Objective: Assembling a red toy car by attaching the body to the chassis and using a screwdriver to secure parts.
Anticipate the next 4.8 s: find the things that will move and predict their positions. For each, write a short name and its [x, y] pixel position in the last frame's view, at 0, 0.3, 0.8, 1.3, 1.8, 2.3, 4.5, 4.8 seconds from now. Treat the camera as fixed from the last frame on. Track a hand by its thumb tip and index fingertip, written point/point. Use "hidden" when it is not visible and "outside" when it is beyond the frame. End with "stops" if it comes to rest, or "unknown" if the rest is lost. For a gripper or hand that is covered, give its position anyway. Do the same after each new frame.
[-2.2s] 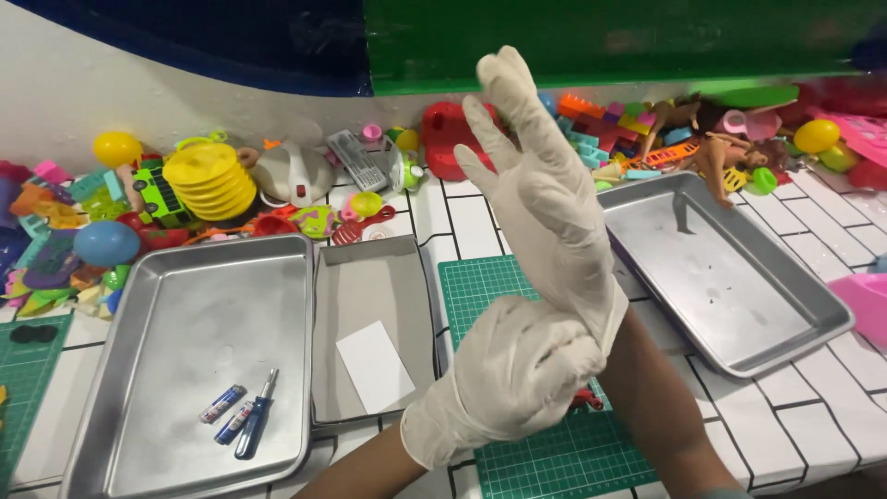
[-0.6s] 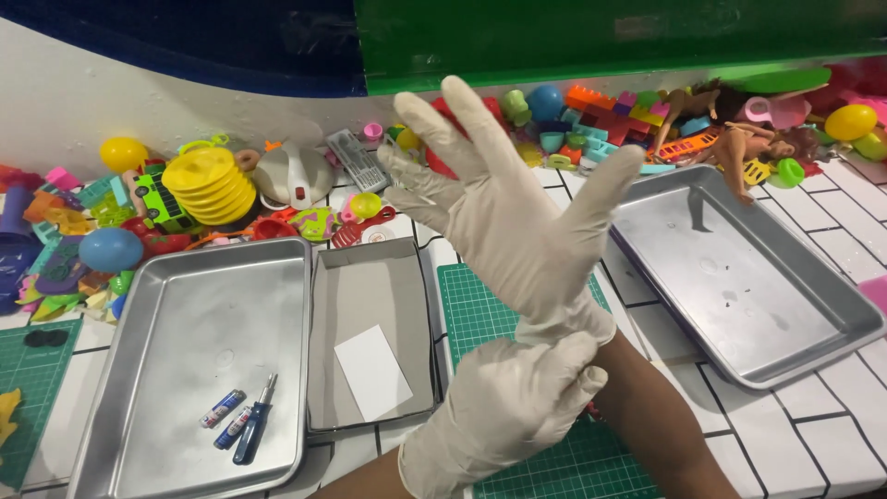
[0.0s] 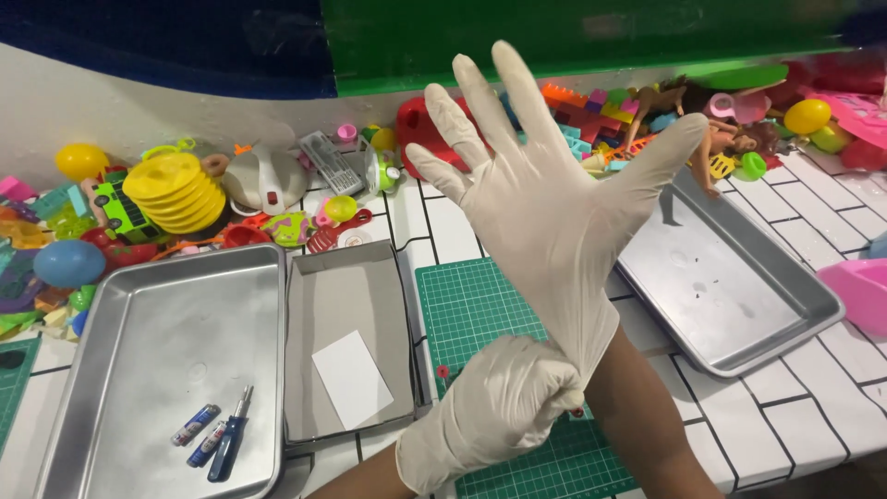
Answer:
left hand: [594, 388]/[550, 411] [572, 382]/[557, 393] [566, 384]/[517, 383] [297, 283]/[362, 195] outside/[86, 194] outside unknown
right hand: [696, 127]/[498, 51] [643, 117]/[443, 72] [671, 152]/[407, 101] [622, 209]/[409, 122] [279, 413]/[252, 417] [274, 465]/[249, 459] [729, 283]/[722, 284] [731, 279]/[721, 280]

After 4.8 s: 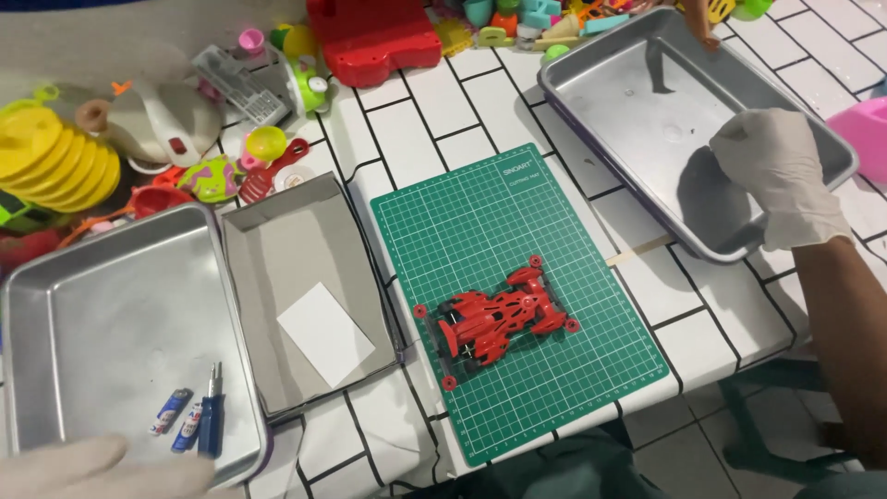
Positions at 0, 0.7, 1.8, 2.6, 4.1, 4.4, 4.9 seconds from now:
tiny metal screw: [711, 146] hidden [520, 261] stops
left hand: outside/[249, 491] [528, 362]/[471, 301] [506, 371]/[465, 285] [514, 370]/[459, 291] [511, 367]/[464, 287] [510, 367]/[465, 285] [512, 369]/[463, 292]
right hand: [727, 142]/[714, 146] [523, 212]/[518, 207] [524, 260]/[515, 254] [524, 262]/[517, 258] stops

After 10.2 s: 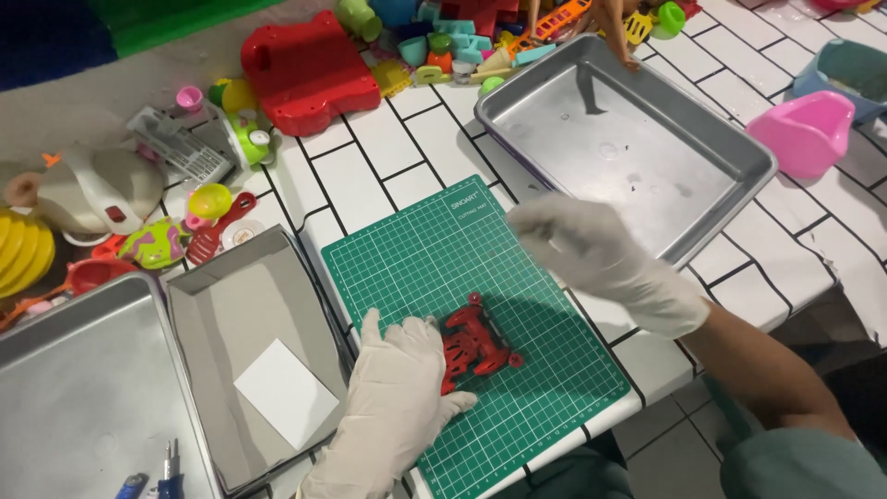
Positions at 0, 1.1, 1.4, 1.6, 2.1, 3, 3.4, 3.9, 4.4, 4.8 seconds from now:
red toy car: [453, 351] [437, 305] stops
tiny metal screw: hidden [511, 211] [486, 275] [491, 294] [494, 299] [493, 305] stops
left hand: [479, 407]/[422, 325] [447, 355]/[406, 287] [438, 359]/[406, 297] [442, 359]/[408, 297] [438, 357]/[406, 298] [438, 356]/[404, 300] [439, 359]/[404, 302] [439, 358]/[404, 308] [440, 358]/[403, 307] [441, 360]/[407, 300]
right hand: [529, 238]/[512, 223] [524, 222]/[505, 201] [498, 279]/[473, 260] [497, 295]/[479, 282] [500, 300]/[488, 297] [498, 310]/[490, 312] [492, 309]/[484, 303] [495, 305]/[490, 305] [491, 311]/[488, 311] [488, 310]/[484, 315]

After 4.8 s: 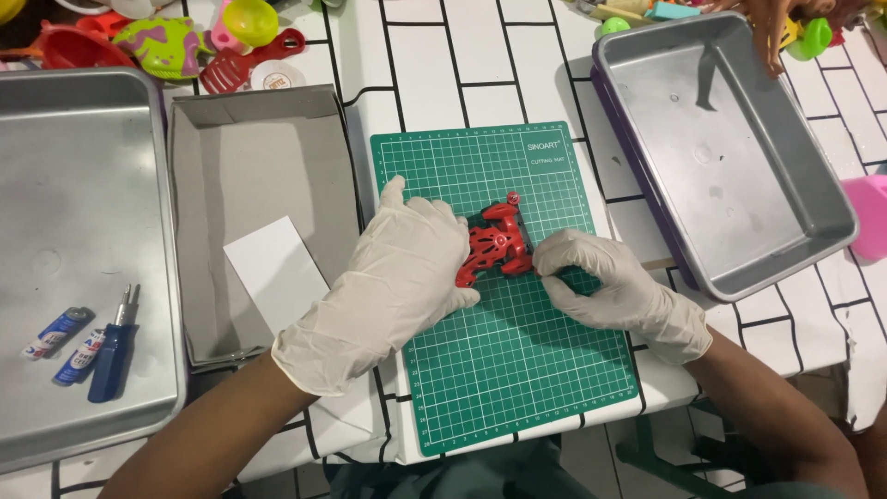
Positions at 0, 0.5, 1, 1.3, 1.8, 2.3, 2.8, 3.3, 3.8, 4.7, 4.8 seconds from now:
red toy car: [478, 249] [474, 252] [473, 247] [477, 245] [481, 245] [481, 247] [480, 246] [481, 244] [479, 247] [486, 309] [489, 313]
tiny metal screw: [538, 273] [533, 266] [531, 264] [541, 268] [539, 262] [539, 267] [538, 265] [541, 267] [534, 264] [520, 372] [520, 372]
left hand: [468, 305]/[450, 230] [468, 307]/[453, 227] [464, 300]/[457, 221] [467, 300]/[455, 220] [468, 297]/[457, 222] [470, 297]/[457, 222] [471, 296]/[457, 223] [470, 297]/[456, 223] [468, 301]/[457, 223] [433, 301]/[532, 300] [442, 291]/[538, 264]
right hand: [541, 273]/[539, 277] [545, 271]/[539, 271] [547, 271]/[538, 265] [554, 268]/[541, 262] [549, 271]/[539, 259] [545, 266]/[538, 262] [544, 269]/[536, 258] [547, 268]/[536, 267] [544, 273]/[532, 262] [738, 155]/[711, 145] [739, 155]/[709, 150]

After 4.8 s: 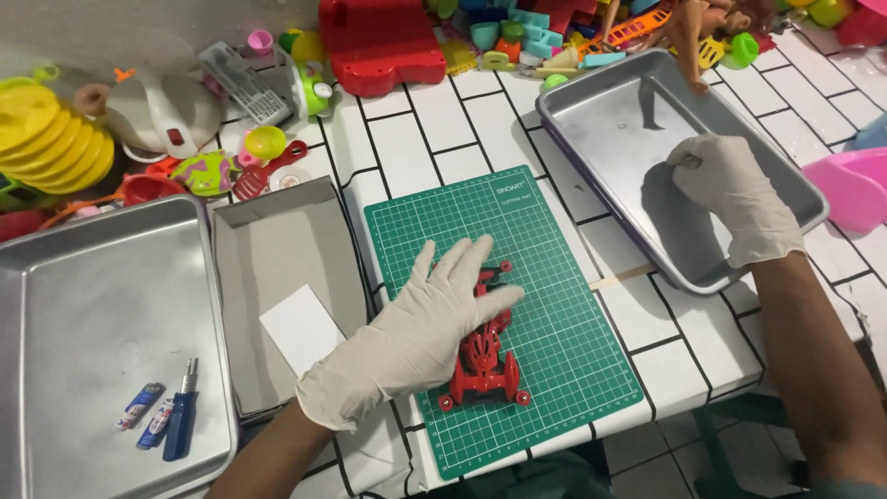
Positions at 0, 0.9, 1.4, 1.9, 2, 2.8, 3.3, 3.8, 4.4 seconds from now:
red toy car: [480, 341] [478, 323] [481, 325] [480, 326] stops
tiny metal screw: [669, 165] [503, 254] [501, 253] [499, 255] [500, 255] stops
left hand: [437, 328]/[514, 291] [490, 314]/[432, 224] [498, 319]/[433, 223] [498, 318]/[435, 223] [498, 320]/[434, 224] [500, 322]/[435, 222] stops
right hand: [695, 163]/[669, 164] [502, 253]/[501, 241] [509, 252]/[510, 251] [514, 252]/[510, 257] [514, 253]/[511, 260] [510, 255]/[510, 262] [505, 264]/[509, 257] [513, 259]/[509, 258] [509, 265]/[497, 248]

